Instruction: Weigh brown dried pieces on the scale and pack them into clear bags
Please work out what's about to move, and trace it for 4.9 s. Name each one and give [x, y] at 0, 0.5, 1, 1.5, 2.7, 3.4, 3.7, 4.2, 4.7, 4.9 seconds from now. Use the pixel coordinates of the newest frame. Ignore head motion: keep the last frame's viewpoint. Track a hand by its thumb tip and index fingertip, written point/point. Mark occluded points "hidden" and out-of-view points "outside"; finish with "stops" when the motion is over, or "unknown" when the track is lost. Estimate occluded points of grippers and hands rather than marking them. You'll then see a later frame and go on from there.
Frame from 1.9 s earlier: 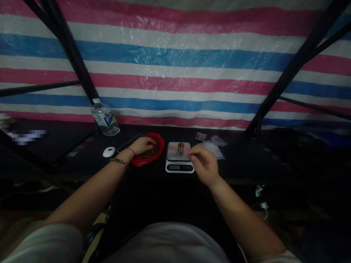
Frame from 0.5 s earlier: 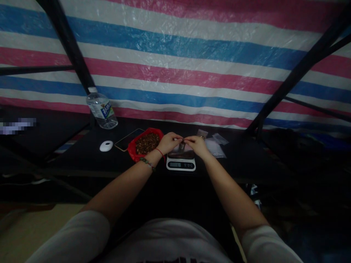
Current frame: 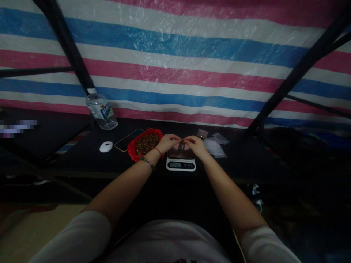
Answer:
clear zip bag: [214, 148] [214, 148] [214, 148] [214, 148] [218, 134] [154, 155] [160, 160] [165, 154] [166, 162] [167, 165]
left hand: [181, 141]/[181, 141] [183, 138]/[183, 138] [180, 135]/[180, 132] [162, 141]/[164, 140] [156, 153]/[158, 152] [160, 165]/[154, 142] [167, 168]/[167, 150] [170, 168]/[169, 151] [170, 173]/[167, 177] [169, 170]/[170, 178]
right hand: [185, 141]/[183, 141] [186, 139]/[184, 139] [185, 140]/[185, 142] [187, 137]/[188, 141] [224, 136]/[224, 135] [162, 157]/[164, 152] [166, 164]/[166, 163] [172, 156]/[174, 159] [164, 169]/[170, 171] [165, 168]/[170, 172]

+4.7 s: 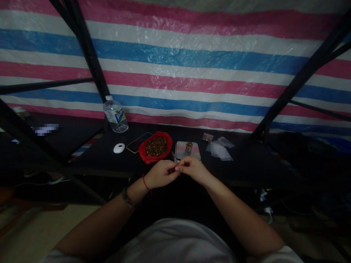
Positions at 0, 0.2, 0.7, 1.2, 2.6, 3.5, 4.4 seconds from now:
small clear measuring cup: [189, 148] [189, 148] [189, 148] [189, 148] [190, 147] [181, 152] [180, 158]
clear zip bag: [176, 161] [176, 165] [176, 165] [175, 162] [165, 154] [166, 156] [174, 163]
left hand: [179, 172]/[176, 176] [179, 169]/[179, 178] [172, 166]/[170, 173] [174, 166]/[172, 174] [170, 158]/[166, 145] [174, 162]/[168, 151] [182, 171]/[176, 158]
right hand: [174, 169]/[179, 170] [175, 167]/[179, 171] [180, 167]/[183, 171] [178, 165]/[171, 164] [189, 150]/[194, 140] [179, 158]/[182, 148] [181, 165]/[178, 151]

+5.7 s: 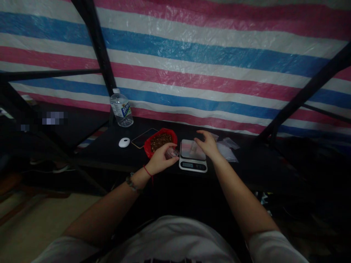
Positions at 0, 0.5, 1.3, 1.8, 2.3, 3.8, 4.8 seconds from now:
small clear measuring cup: [194, 148] hidden hidden hidden hidden [212, 139] hidden
clear zip bag: [171, 153] [175, 171] [176, 176] [174, 175] [174, 175] [174, 172] [174, 168]
left hand: [177, 157]/[176, 146] [177, 179]/[183, 172] [176, 185]/[183, 177] [175, 184]/[182, 176] [176, 183]/[181, 176] [175, 180]/[181, 174] [176, 173]/[181, 167]
right hand: [195, 139]/[195, 132] [164, 141]/[159, 140] [161, 150]/[155, 142] [163, 143]/[158, 144] [160, 139]/[156, 138] [213, 135]/[211, 133] [203, 166]/[209, 169]

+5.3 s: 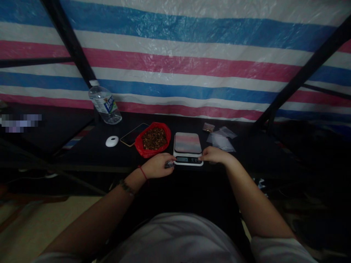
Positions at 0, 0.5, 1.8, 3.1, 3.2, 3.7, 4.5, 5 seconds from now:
clear zip bag: [169, 164] [169, 165] [170, 157] [175, 170] [175, 170] [176, 176] stops
left hand: [172, 168]/[177, 162] [171, 169]/[178, 162] [174, 164]/[173, 143] [178, 177]/[177, 171] [178, 177]/[177, 171] [177, 186]/[178, 176] stops
right hand: [198, 160]/[204, 162] [208, 139]/[204, 137] [175, 160]/[169, 160] [154, 140]/[151, 139] [155, 140]/[152, 139] [159, 140]/[156, 140] [159, 145]/[154, 143] [160, 140]/[155, 141]

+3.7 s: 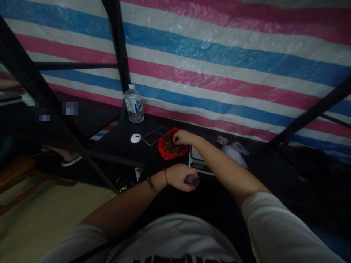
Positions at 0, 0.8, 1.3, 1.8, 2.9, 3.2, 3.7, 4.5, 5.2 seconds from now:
clear zip bag: [192, 180] [192, 179] [192, 179] [192, 179] [191, 178] [192, 178] [186, 159] [182, 155] [183, 138]
left hand: [193, 190]/[194, 181] [192, 188]/[194, 180] [193, 188]/[193, 181] [193, 188]/[194, 181] [193, 187]/[194, 181] [192, 186]/[194, 180] [183, 159]/[183, 158] [183, 153]/[181, 155] [186, 141]/[183, 140]
right hand: [177, 144]/[174, 144] [176, 148]/[171, 146] [178, 144]/[173, 145] [204, 138]/[200, 135] [206, 145]/[202, 143] [202, 139]/[198, 139] [197, 141]/[193, 142] [197, 148]/[195, 148] [206, 142]/[203, 142]

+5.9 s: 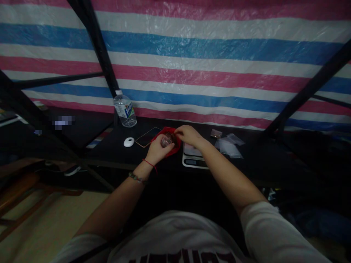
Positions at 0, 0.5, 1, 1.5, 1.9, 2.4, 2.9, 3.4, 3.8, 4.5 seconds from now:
small clear measuring cup: [197, 145] [198, 144] [185, 134] [194, 134] [200, 145] stops
clear zip bag: [166, 141] [174, 155] [175, 157] [175, 158] [176, 159] [189, 155] [208, 138] [225, 132] stops
left hand: [173, 144]/[169, 141] [181, 159]/[180, 155] [182, 162]/[181, 158] [182, 163]/[181, 159] [183, 164]/[182, 160] [191, 149]/[194, 144] [170, 143]/[170, 141] [167, 143]/[169, 142] [179, 136]/[181, 135] [198, 141]/[203, 141]
right hand: [178, 135]/[174, 135] [197, 147]/[195, 139] [186, 138]/[181, 132] [193, 137]/[190, 129] [200, 147]/[198, 139] [193, 157]/[189, 148] [208, 146]/[206, 140] [223, 140]/[220, 135] [226, 139]/[223, 135] [226, 139]/[222, 135]

